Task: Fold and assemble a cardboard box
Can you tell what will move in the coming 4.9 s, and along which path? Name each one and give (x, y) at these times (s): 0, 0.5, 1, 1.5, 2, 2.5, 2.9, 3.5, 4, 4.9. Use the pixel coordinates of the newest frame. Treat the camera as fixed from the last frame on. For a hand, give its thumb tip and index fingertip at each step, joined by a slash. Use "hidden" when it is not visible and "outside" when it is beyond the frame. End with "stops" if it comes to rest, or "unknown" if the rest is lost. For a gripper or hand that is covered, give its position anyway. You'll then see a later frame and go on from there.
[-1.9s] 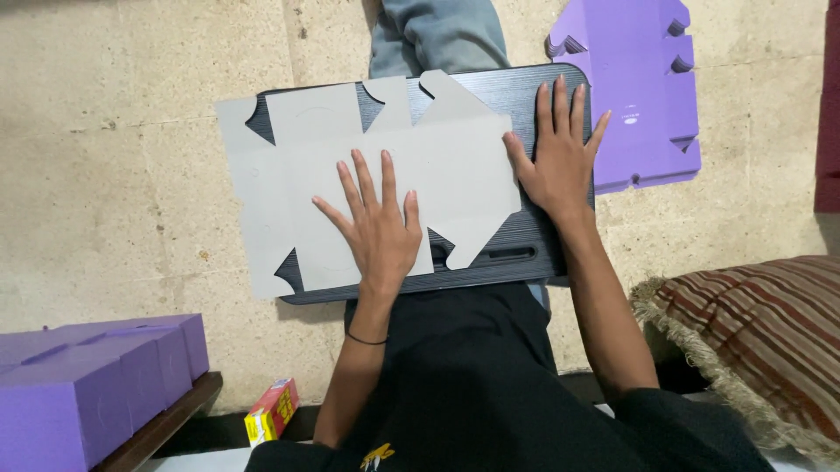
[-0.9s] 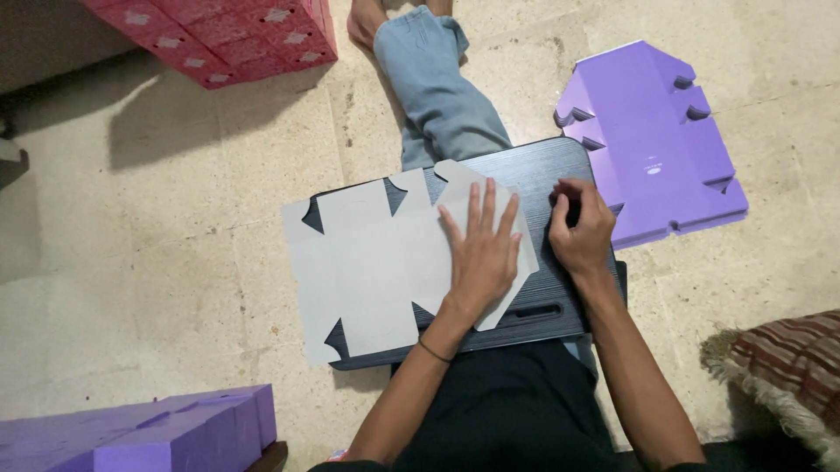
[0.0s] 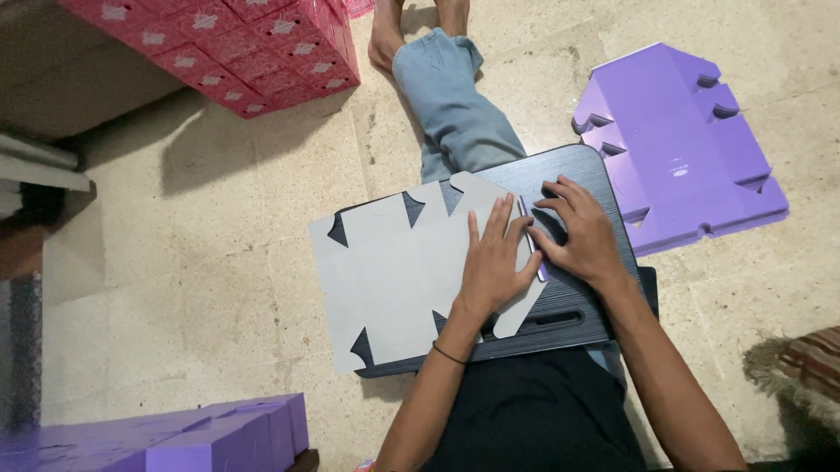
grey and purple cardboard box blank: (428, 270) (427, 271) (425, 273) (416, 254) stops
left hand: (542, 255)/(532, 217) (542, 259)/(521, 205) (536, 256)/(520, 208) (533, 237)/(517, 189) (526, 221)/(512, 181) (516, 209)/(514, 178) (506, 208)/(513, 177) (547, 228)/(510, 185) (525, 183)/(508, 183) (482, 150)/(460, 139)
right hand: (529, 228)/(537, 205) (523, 240)/(528, 212) (522, 240)/(528, 214) (534, 190)/(539, 186) (521, 176)/(533, 178) (520, 187)/(529, 195) (541, 235)/(551, 239) (541, 247)/(559, 254) (541, 255)/(559, 261) (500, 217)/(497, 182)

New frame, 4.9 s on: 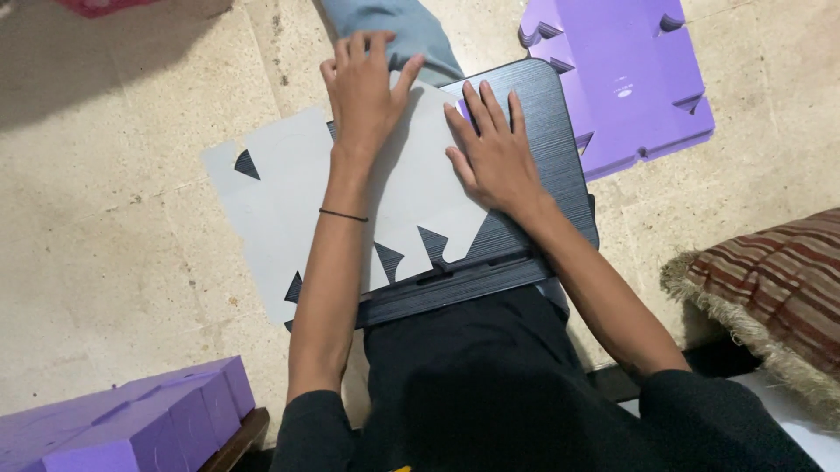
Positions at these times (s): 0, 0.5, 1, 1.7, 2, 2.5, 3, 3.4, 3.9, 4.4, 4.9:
left hand: (427, 62)/(398, 48) (417, 110)/(420, 97) (465, 169)/(437, 128) (458, 177)/(434, 127) (466, 201)/(435, 133) (474, 264)/(444, 160) (454, 208)/(449, 176) (452, 203)/(445, 174) (463, 225)/(444, 175) (450, 198)/(433, 158) (447, 198)/(435, 167)
right hand: (450, 149)/(446, 106) (460, 146)/(459, 112) (456, 140)/(461, 102) (452, 144)/(463, 94) (465, 126)/(458, 92) (465, 134)/(459, 99) (466, 138)/(461, 100) (477, 138)/(464, 107) (475, 189)/(462, 129) (477, 207)/(459, 137) (469, 217)/(454, 134)

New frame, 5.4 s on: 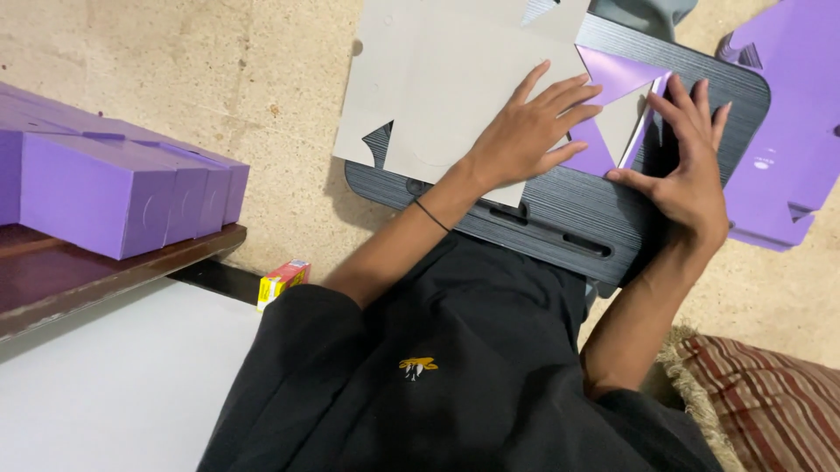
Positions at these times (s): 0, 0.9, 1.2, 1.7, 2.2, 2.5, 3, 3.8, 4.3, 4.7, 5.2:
grey and purple cardboard box blank: (486, 85) (487, 89) (487, 91) (485, 93) (511, 91) (511, 89) (510, 91) (516, 82) (520, 88) (550, 55) (577, 36)
left hand: (589, 148)/(602, 108) (268, 154)/(278, 89) (381, 166)/(373, 152) (322, 163)/(324, 144) (401, 74)/(380, 43) (398, 74)/(376, 30) (235, 68)/(335, 2) (550, 219)/(574, 174) (530, 209)/(546, 167) (547, 198)/(578, 131) (593, 150)/(587, 110)
right hand: (609, 178)/(648, 96) (610, 175)/(650, 97) (608, 175)/(648, 100) (608, 174)/(646, 100) (622, 165)/(654, 99) (622, 165)/(653, 101) (620, 165)/(651, 101) (653, 150)/(693, 86) (702, 140)/(704, 126) (678, 141)/(679, 137) (629, 137)/(627, 109)

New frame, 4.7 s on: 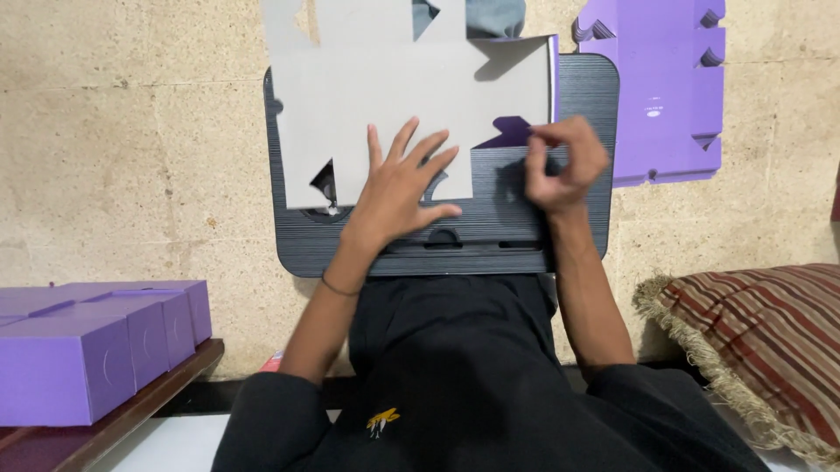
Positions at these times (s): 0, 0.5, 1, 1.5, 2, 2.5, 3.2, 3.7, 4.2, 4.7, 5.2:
grey and purple cardboard box blank: (404, 100) (415, 79) (410, 109) (413, 109) stops
left hand: (457, 216)/(457, 151) (473, 164)/(457, 132) (466, 153)/(461, 151) (461, 149)/(466, 112) (460, 147)/(461, 111) (455, 141)/(462, 113) stops
right hand: (533, 133)/(532, 130) (496, 143)/(479, 124) (478, 156)/(476, 152) (477, 146)/(483, 122) (479, 142)/(485, 109) stops

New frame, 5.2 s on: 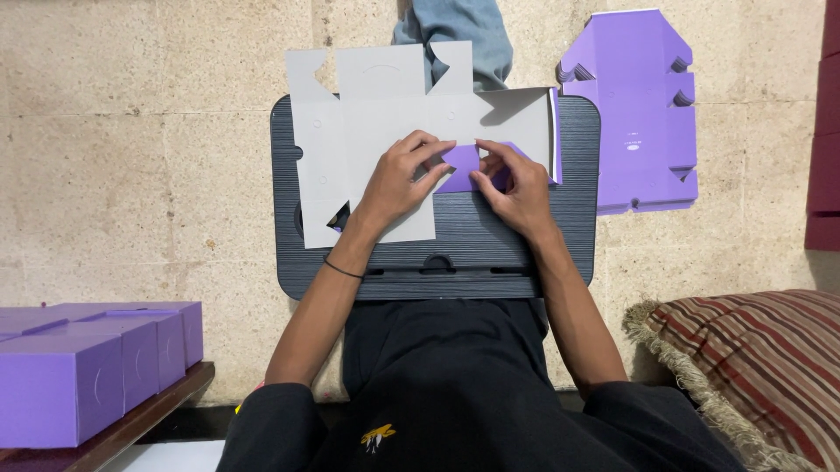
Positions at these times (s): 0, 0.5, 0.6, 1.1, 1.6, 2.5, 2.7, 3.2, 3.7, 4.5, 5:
grey and purple cardboard box blank: (416, 143) (416, 144) (415, 144) (416, 143) (416, 143) (417, 143) (416, 143) (416, 143) (412, 148) (411, 152) (420, 159)
right hand: (472, 172)/(476, 141) (471, 172)/(475, 141) (471, 171)/(475, 141) (471, 171)/(475, 140) (471, 171)/(475, 140) (472, 171)/(476, 141) (472, 171)/(476, 141) (472, 171)/(475, 141) (470, 171)/(474, 142) (470, 174)/(473, 148) (473, 170)/(486, 168)

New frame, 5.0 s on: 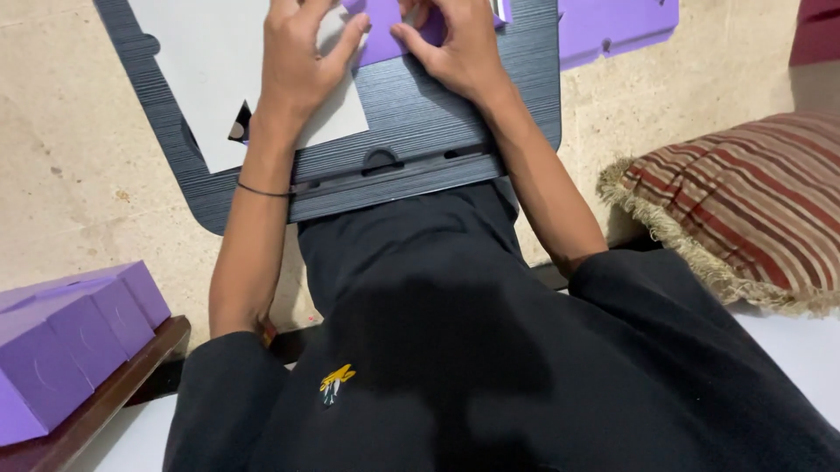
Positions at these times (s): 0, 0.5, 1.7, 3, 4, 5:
grey and purple cardboard box blank: (315, 18) (305, 33) (316, 5) outside (323, 38) (326, 42)
left hand: (369, 19)/(351, 8) (588, 254)/(570, 214) outside (360, 14)/(358, 18) (390, 35)/outside (377, 42)/outside
right hand: (395, 24)/(409, 16) (396, 27)/(421, 29) outside (387, 40)/(365, 21) (385, 136)/(381, 75) (374, 23)/outside

